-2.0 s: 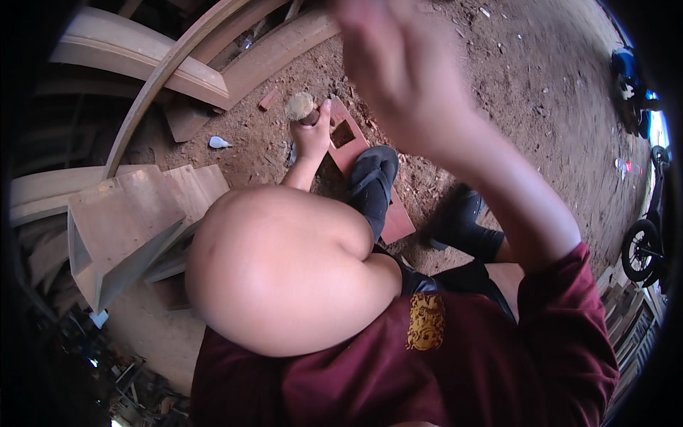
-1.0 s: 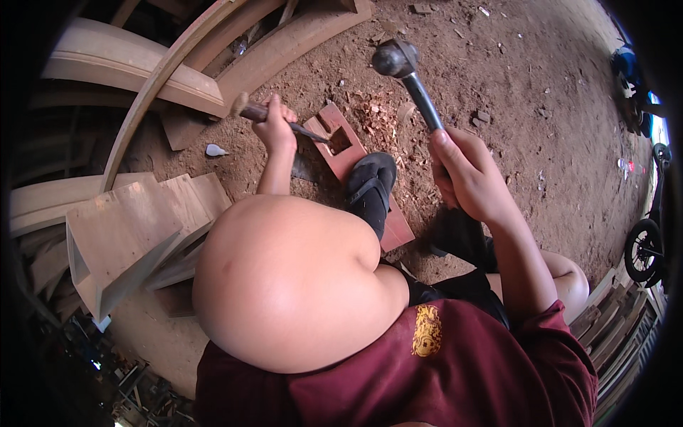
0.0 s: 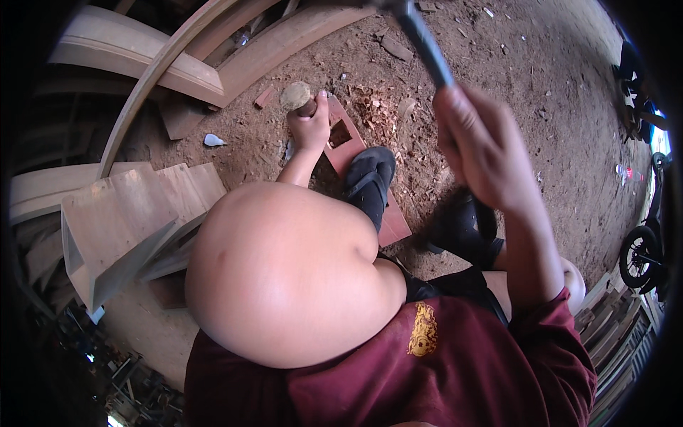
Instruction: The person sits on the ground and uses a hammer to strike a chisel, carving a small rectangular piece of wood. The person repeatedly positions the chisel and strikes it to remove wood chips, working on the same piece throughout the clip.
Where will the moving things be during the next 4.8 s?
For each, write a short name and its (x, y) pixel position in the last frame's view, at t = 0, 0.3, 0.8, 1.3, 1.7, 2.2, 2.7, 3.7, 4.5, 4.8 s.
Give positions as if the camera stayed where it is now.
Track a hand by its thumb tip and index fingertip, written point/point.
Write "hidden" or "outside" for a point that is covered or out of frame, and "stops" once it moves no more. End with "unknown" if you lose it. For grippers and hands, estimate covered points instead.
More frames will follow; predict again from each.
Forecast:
metal hammer with black handle: (435, 66) (375, 1) (334, 48) (357, 104) (427, 114) (419, 141) (432, 168) (435, 152) stops
wooden-handled chisel: (306, 109) (311, 104) (314, 106) (316, 107) (319, 83) (320, 75) (284, 110) (304, 114) (294, 113) (303, 113)
left hand: (323, 93)/(323, 111) (328, 91)/(327, 108) (335, 94)/(332, 111) (333, 93)/(329, 111) (334, 78)/(330, 93) (337, 71)/(333, 84) (292, 87)/(289, 96) (317, 98)/(315, 114) (307, 95)/(310, 112) (318, 97)/(317, 114)
right hand: (446, 85)/(441, 122) (361, 51)/(380, 77) (337, 59)/(361, 80) (362, 98)/(379, 108) (429, 121)/(430, 149) (424, 150)/(427, 178) (434, 174)/(436, 198) (438, 160)/(439, 184) stops

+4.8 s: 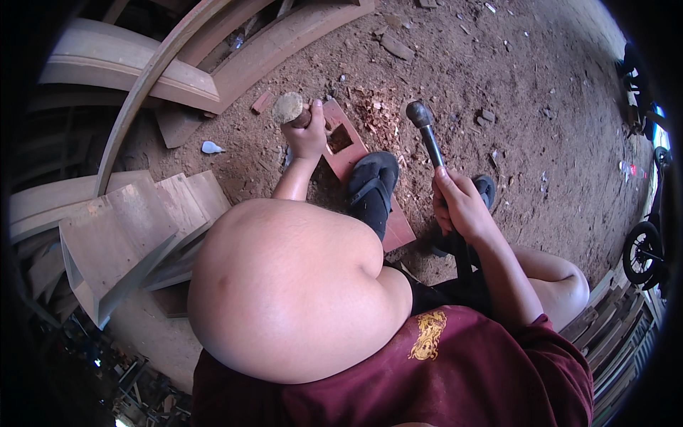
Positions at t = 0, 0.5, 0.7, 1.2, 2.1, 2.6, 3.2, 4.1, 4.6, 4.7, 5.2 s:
metal hammer with black handle: (437, 158) (437, 62) (398, 7) (481, 206) (340, 98) (438, 109) (422, 88) (326, 53) (435, 91) (432, 92) (523, 110)
wooden-handled chisel: (301, 118) (306, 117) (305, 114) (310, 111) (314, 107) (285, 113) (305, 108) (315, 106) (290, 113) (293, 115) (308, 110)
left hand: (316, 101)/(316, 119) (320, 99)/(320, 116) (322, 98)/(322, 114) (326, 98)/(326, 116) (329, 94)/(327, 109) (296, 91)/(296, 106) (321, 93)/(322, 112) (336, 95)/(334, 111) (303, 93)/(302, 109) (309, 96)/(308, 114) (327, 97)/(326, 114)
right hand: (441, 168)/(440, 194) (449, 78)/(445, 123) (412, 26)/(416, 91) (383, 2)/(390, 72) (337, 88)/(363, 100) (441, 115)/(442, 145) (430, 98)/(435, 140) (333, 56)/(356, 74) (435, 95)/(441, 128) (434, 98)/(441, 131) outside

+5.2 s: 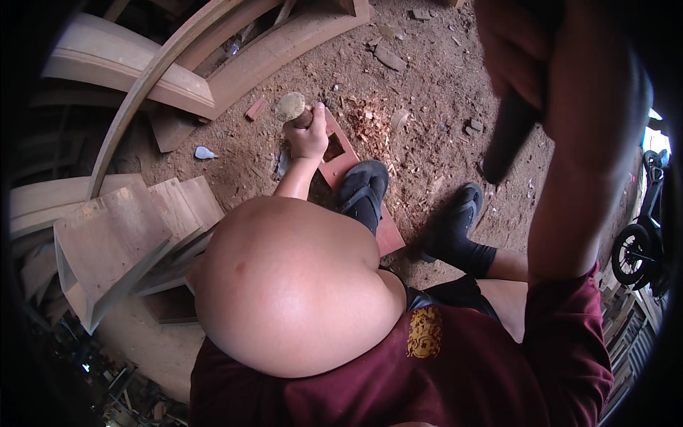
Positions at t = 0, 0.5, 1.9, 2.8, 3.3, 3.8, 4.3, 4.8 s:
metal hammer with black handle: (512, 128) (468, 111) (365, 125) (429, 162) (434, 146) (432, 120) (426, 113) (499, 122)
wooden-handled chisel: (302, 118) (311, 117) (324, 122) (303, 98) (297, 123) (306, 112) (315, 125) (304, 103)
left hand: (321, 106)/(320, 123) (327, 106)/(325, 122) (337, 107)/(335, 118) (316, 83)/(312, 97) (314, 109)/(311, 121) (325, 101)/(326, 121) (331, 107)/(328, 117) (318, 90)/(321, 107)
right hand: outside/(431, 13) outside/(383, 27) (372, 131)/(393, 137) (429, 168)/(429, 191) (437, 153)/(435, 176) (436, 128)/(437, 156) (430, 121)/(433, 159) outside/(490, 14)

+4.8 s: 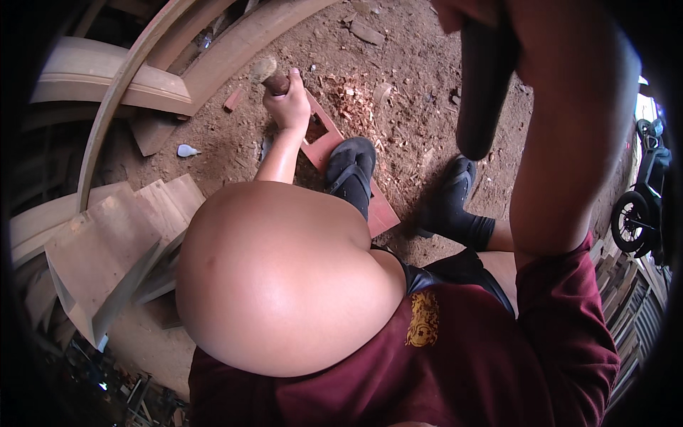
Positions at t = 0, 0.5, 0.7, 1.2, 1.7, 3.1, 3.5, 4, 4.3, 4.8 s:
metal hammer with black handle: (486, 75) (447, 134) (340, 88) (374, 89) (412, 123) (444, 111) (460, 111) (553, 22) (383, 96) (451, 152)
wooden-handled chisel: (281, 86) (300, 103) (308, 106) (305, 99) (271, 88) (347, 162) (355, 149) (323, 103) (338, 118) (336, 127)
left hand: (293, 72)/(298, 88) (314, 86)/(315, 99) (324, 91)/(322, 98) (322, 83)/(317, 85) (274, 57)/(270, 74) (368, 177)/(359, 154) (377, 141)/(359, 141) (343, 99)/(342, 97) (356, 116)/(353, 106) (352, 128)/(345, 115)

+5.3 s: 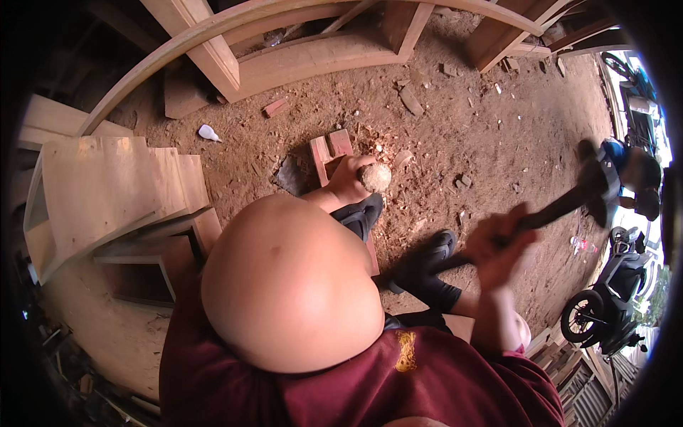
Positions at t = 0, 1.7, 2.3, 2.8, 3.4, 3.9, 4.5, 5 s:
metal hammer with black handle: (539, 219) (442, 212) (453, 213) (456, 214) (469, 210) (474, 210) (474, 211) (465, 212)
wooden-handled chisel: (366, 175) (332, 127) (333, 145) (360, 213) (352, 208) (327, 144) (320, 142) (322, 139)
left hand: (382, 183)/(376, 173) (354, 123)/(345, 134) (353, 144)/(350, 149) (378, 218)/(368, 213) (375, 225)/(367, 225) (349, 148)/(347, 149) (339, 148)/(336, 155) (344, 149)/(341, 155)
right hand: (499, 216)/(473, 227) (447, 216)/(434, 236) (459, 216)/(444, 238) (463, 217)/(448, 239) (478, 212)/(459, 234) (485, 209)/(465, 230) (482, 211)/(465, 231) (474, 212)/(457, 233)

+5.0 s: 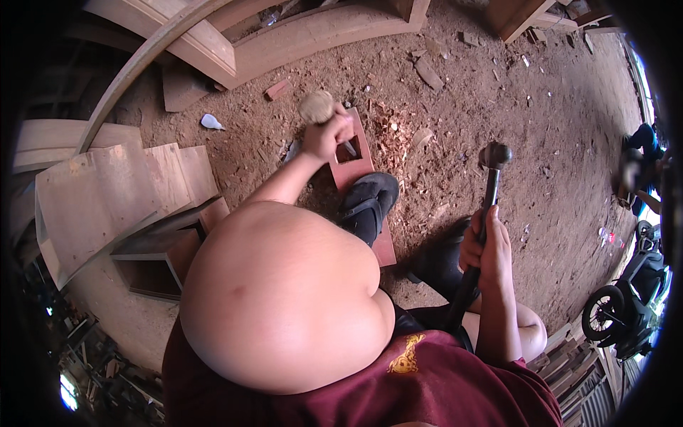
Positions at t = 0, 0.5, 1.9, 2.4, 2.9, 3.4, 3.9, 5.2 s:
metal hammer with black handle: (489, 205) (490, 209) (430, 217) (411, 240) (476, 256) (452, 210) (419, 184) (467, 202)
wooden-handled chisel: (326, 121) (357, 154) (367, 165) (362, 172) (364, 177) (363, 184) (353, 160) (330, 125)
left hand: (351, 130)/(349, 137) (374, 167)/(369, 162) (386, 174)/(381, 164) (382, 183)/(374, 175) (383, 180)/(370, 176) (386, 185)/(371, 183) (378, 168)/(372, 161) (353, 120)/(347, 128)
right hand: (499, 206)/(479, 229) (499, 209)/(479, 232) (430, 225)/(438, 223) (411, 249)/(416, 255) (424, 252)/(420, 250) (450, 219)/(442, 235) (410, 192)/(407, 196) (466, 205)/(453, 218)

